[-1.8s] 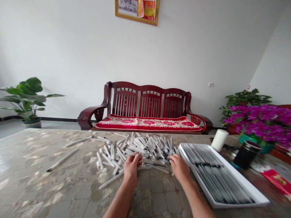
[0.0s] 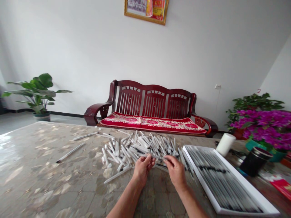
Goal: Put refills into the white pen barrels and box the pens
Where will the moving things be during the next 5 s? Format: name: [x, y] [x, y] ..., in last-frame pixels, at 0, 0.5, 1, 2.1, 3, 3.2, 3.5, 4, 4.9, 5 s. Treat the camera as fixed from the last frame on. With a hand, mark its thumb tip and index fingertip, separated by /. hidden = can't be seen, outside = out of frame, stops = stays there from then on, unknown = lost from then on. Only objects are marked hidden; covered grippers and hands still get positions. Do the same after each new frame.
white pen barrel: [150, 156] [152, 157] [154, 156] [206, 152] hidden hidden hidden hidden hidden hidden
white pen barrel: hidden hidden hidden hidden hidden hidden hidden [153, 158] [142, 157] [142, 157]
left hand: [153, 154]/[151, 157] [155, 156]/[152, 157] [153, 155]/[151, 156] [157, 161]/[155, 159] [150, 156]/[148, 156] [150, 156]/[148, 156] [149, 155]/[147, 156] [150, 160]/[150, 153] [142, 152]/[142, 154] [141, 153]/[141, 154]
right hand: [165, 160]/[163, 158] [161, 161]/[161, 161] [166, 157]/[162, 155] [203, 146]/[201, 151] [179, 150]/[176, 150] [170, 147]/[167, 146] [162, 146]/[162, 144] [158, 161]/[156, 161] [168, 157]/[167, 158] [170, 158]/[170, 159]

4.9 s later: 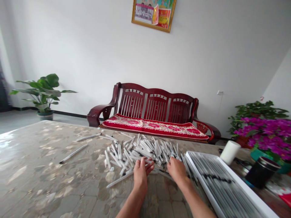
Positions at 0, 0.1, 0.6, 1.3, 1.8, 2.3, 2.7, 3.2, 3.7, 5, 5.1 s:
white pen barrel: [145, 162] [145, 161] [140, 160] [143, 160] [149, 160] [149, 160] [150, 161] [153, 162] [153, 161] [155, 164] [155, 164]
thin black pen refill: hidden hidden [161, 169] [160, 166] [162, 163] hidden hidden hidden hidden hidden hidden
left hand: [145, 156]/[145, 159] [144, 157]/[144, 158] [140, 158]/[140, 158] [147, 155]/[146, 159] [152, 159]/[150, 160] [151, 160]/[149, 159] [153, 160]/[152, 160] [158, 161]/[154, 162] [160, 163]/[157, 164] stops
right hand: [171, 162]/[170, 164] [174, 164]/[173, 165] [169, 171]/[168, 174] [169, 169]/[168, 171] [166, 164]/[166, 165] [166, 164]/[163, 161] [165, 163]/[164, 161] [165, 165]/[165, 160] [167, 166]/[163, 162] [166, 164]/[165, 172] [165, 165]/[164, 170]

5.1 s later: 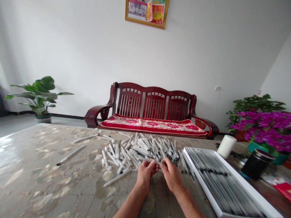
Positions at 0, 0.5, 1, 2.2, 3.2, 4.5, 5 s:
white pen barrel: [151, 161] [152, 161] [158, 175] [146, 159] [146, 158] [155, 159] [199, 161]
translucent pen cap: hidden hidden hidden hidden [167, 160] [164, 157] [205, 152]
left hand: [157, 160]/[154, 163] [158, 162]/[155, 163] [161, 164]/[162, 174] [151, 154]/[150, 158] [152, 155]/[149, 160] [154, 159]/[153, 159] [155, 163]/[154, 161]
right hand: [161, 161]/[160, 167] [162, 159]/[162, 170] [167, 157]/[167, 166] [182, 165]/[177, 159] [169, 161]/[167, 160] [160, 158]/[159, 157] [201, 152]/[199, 154]

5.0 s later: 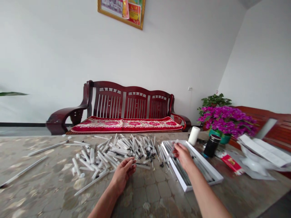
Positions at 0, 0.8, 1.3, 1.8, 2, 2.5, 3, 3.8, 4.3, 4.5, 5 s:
white pen barrel: hidden hidden hidden hidden [134, 166] [118, 164] [116, 162] [117, 163] [115, 163] [118, 164] [124, 167]
thin black pen refill: hidden hidden hidden hidden hidden hidden hidden [133, 178] [135, 177] [135, 176] [134, 164]
left hand: [134, 161]/[133, 159] [136, 160]/[136, 165] [136, 175]/[136, 177] [127, 164]/[127, 168] [126, 171]/[129, 163] [127, 166]/[128, 164] [121, 160]/[121, 159] [121, 161]/[119, 162] [118, 160]/[118, 161] [123, 160]/[121, 163] [126, 163]/[125, 164]
right hand: [173, 143]/[172, 145] [176, 158]/[175, 157] [147, 153]/[146, 154] [146, 154]/[147, 156] [143, 164]/[145, 170] [151, 162]/[152, 165] [157, 165]/[155, 165] [143, 184]/[140, 188] [143, 186]/[142, 189] [146, 182]/[144, 186] [137, 157]/[138, 161]

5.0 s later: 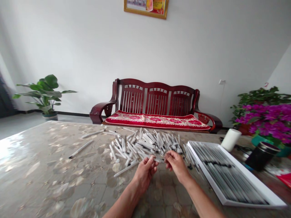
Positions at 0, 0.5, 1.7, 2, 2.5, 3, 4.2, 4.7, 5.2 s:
white pen barrel: [152, 160] [145, 155] [145, 155] [149, 156] [150, 156] [151, 156] [152, 158] [151, 158] [156, 158]
left hand: [154, 157]/[153, 158] [150, 154]/[148, 154] [151, 154]/[149, 154] [152, 154]/[149, 154] [154, 156]/[151, 156] [156, 157]/[153, 158] [157, 158]/[155, 160] [157, 157]/[154, 161] [157, 154]/[160, 163]
right hand: [165, 153]/[165, 157] [172, 156]/[168, 154] [170, 158]/[169, 159] [160, 158]/[159, 159] [160, 158]/[160, 158] [162, 158]/[158, 156] [162, 156]/[161, 165] [160, 157]/[160, 164] [169, 154]/[171, 168]

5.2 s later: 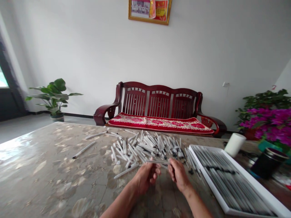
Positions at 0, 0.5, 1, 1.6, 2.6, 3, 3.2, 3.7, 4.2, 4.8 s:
white pen barrel: [156, 162] [147, 156] [140, 157] [145, 158] [152, 159] [153, 159] [156, 163] [178, 155] [239, 175] hidden
translucent pen cap: hidden hidden hidden hidden [162, 162] [162, 161] [166, 164] [186, 151] hidden hidden
left hand: [157, 157]/[160, 167] [150, 154]/[149, 156] [145, 155]/[144, 156] [151, 156]/[148, 158] [154, 160]/[152, 160] [155, 160]/[153, 159] [156, 162]/[154, 162] [161, 170]/[158, 167] [160, 170]/[157, 168] [155, 165]/[152, 163]
right hand: [169, 158]/[171, 172] [171, 162]/[167, 158] [175, 164]/[170, 161] [178, 164]/[175, 164] [162, 163]/[161, 161] [164, 162]/[163, 161] [159, 165]/[158, 161] [180, 151]/[180, 154] [233, 164]/[237, 167] [236, 180]/[241, 183]

